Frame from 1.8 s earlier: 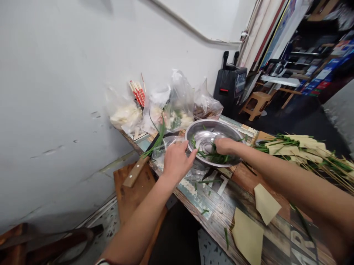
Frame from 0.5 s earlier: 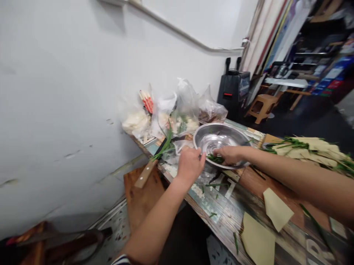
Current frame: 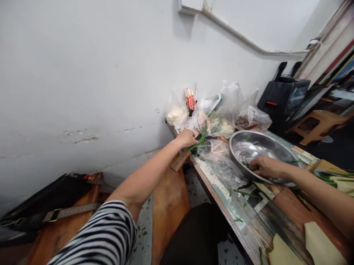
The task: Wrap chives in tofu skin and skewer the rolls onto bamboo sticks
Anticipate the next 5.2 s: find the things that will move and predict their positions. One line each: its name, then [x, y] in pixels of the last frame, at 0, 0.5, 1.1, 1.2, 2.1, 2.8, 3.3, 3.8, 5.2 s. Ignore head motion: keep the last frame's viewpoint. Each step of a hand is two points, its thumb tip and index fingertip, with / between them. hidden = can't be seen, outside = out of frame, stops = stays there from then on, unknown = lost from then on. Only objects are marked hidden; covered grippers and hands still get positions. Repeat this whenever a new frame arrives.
bunch of long green chives: [201, 138] [205, 130] [278, 143] [299, 149] [271, 151] [268, 145] [281, 152] [277, 153] [262, 128]
short green chive pieces: [252, 166] [252, 167] [278, 177] stops
left hand: [198, 142]/[194, 139] [203, 144]/[201, 142] [253, 143]/[254, 140] unknown
right hand: [255, 172]/[253, 173] [255, 174]/[257, 177] [295, 165]/[308, 170] [310, 169]/[321, 175] [283, 166]/[284, 158] [275, 153]/[270, 153] [288, 154]/[279, 148] [277, 156]/[275, 145] [293, 159]/[288, 159]

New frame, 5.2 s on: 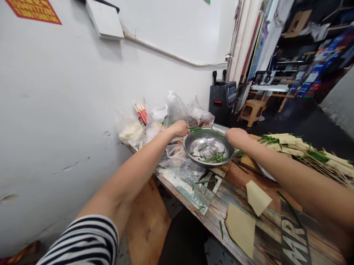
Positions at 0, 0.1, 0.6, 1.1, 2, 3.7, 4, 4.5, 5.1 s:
bunch of long green chives: [198, 125] [197, 124] [209, 131] [211, 134] [219, 132] [250, 199] [245, 213] [240, 244] [252, 222]
right hand: [228, 141]/[226, 142] [224, 148]/[223, 147] [209, 135]/[208, 132] [215, 137]/[216, 137] [212, 132]/[220, 130] [264, 217]/[249, 204] [245, 262]/[233, 231] [255, 249]/[247, 225] [258, 230]/[255, 229]

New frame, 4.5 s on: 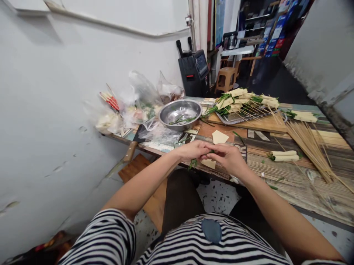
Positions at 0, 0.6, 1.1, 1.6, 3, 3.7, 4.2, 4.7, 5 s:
bunch of long green chives: [199, 156] [209, 147] [209, 153] [208, 159] hidden hidden hidden hidden hidden
larger tofu skin sheet: [209, 163] [209, 163] [210, 154] [210, 153] [207, 157] stops
left hand: [218, 153]/[215, 155] [209, 149]/[212, 148] [205, 159]/[207, 162] [207, 161]/[207, 161] [205, 163]/[208, 163] [206, 162]/[208, 162] [206, 161]/[208, 162] [205, 160]/[208, 161] [205, 163]/[206, 160]
right hand: [208, 155]/[203, 147] [211, 148]/[211, 150] [210, 164]/[210, 165] [211, 162]/[213, 164] [213, 161]/[213, 164] [212, 163]/[212, 166] [213, 160]/[213, 164] [212, 163]/[212, 164] [211, 164]/[213, 166]

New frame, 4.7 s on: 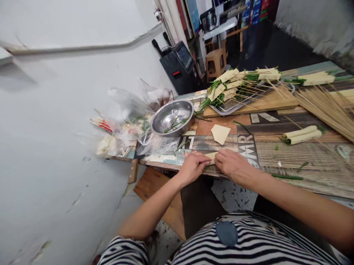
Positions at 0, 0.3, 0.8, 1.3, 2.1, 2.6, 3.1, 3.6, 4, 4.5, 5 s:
larger tofu skin sheet: [211, 158] [210, 158] [212, 158] [210, 157] [212, 156] [215, 153] [214, 154] [206, 153] [211, 143] [216, 145] [225, 147]
bamboo skewer with tofu rolls: [303, 135] [303, 135] [303, 135] [303, 135] [303, 135] [303, 135] [306, 136] [274, 157] [274, 156] [281, 158] [292, 168]
left hand: [209, 162]/[213, 162] [210, 165]/[211, 161] [210, 163]/[211, 161] [211, 160]/[213, 162] [211, 157]/[209, 158] [214, 156]/[211, 157] [213, 157]/[213, 157] [206, 156]/[208, 157] [210, 146]/[211, 146] [215, 148]/[215, 149] [225, 149]/[225, 151]
right hand: [218, 164]/[218, 165] [217, 164]/[220, 166] [217, 163]/[220, 165] [217, 162]/[218, 164] [214, 156]/[218, 157] [220, 157]/[221, 156] [336, 167]/[328, 167] [285, 150]/[285, 150] [299, 176]/[288, 170] [304, 179]/[292, 170] [321, 190]/[303, 182]

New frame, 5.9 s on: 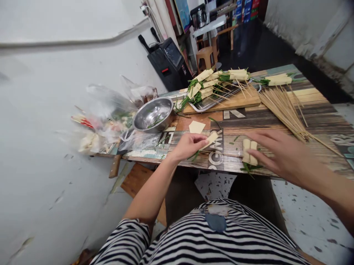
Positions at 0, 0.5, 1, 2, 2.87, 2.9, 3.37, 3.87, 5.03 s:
larger tofu skin sheet: [210, 140] [211, 139] [196, 144] stops
bamboo skewer with tofu rolls: [250, 152] [250, 152] [250, 152] [242, 159] [243, 158] [243, 158] [243, 159] [242, 160] [224, 153]
left hand: [210, 142]/[210, 142] [207, 146]/[211, 137] [192, 149]/[194, 144] [193, 152]/[196, 149] [194, 151]/[197, 150] stops
right hand: [248, 152]/[243, 141] [210, 139]/[210, 140] [270, 165]/[265, 159] [267, 173]/[257, 170] [264, 172]/[256, 169] [264, 172]/[256, 169] [264, 174]/[256, 171] [263, 172]/[255, 170] [237, 164]/[231, 165]

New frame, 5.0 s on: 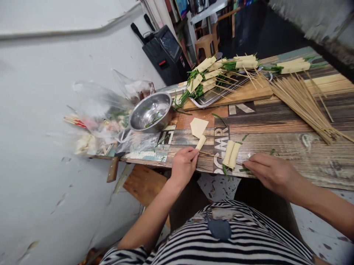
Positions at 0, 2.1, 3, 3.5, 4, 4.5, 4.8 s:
short green chive pieces: [154, 120] [154, 120] [154, 120] [161, 120] [168, 121] [171, 119] [168, 122]
larger tofu skin sheet: [200, 144] [262, 137] [262, 137] hidden hidden hidden hidden
bamboo skewer with tofu rolls: [231, 154] [266, 141] [266, 141] hidden hidden hidden hidden
left hand: [197, 152]/[201, 153] [220, 148]/[225, 144] [170, 146]/[174, 140] [139, 134]/[142, 127] [139, 131]/[144, 125] stops
right hand: [249, 168]/[241, 168] [220, 127]/[220, 124] unknown

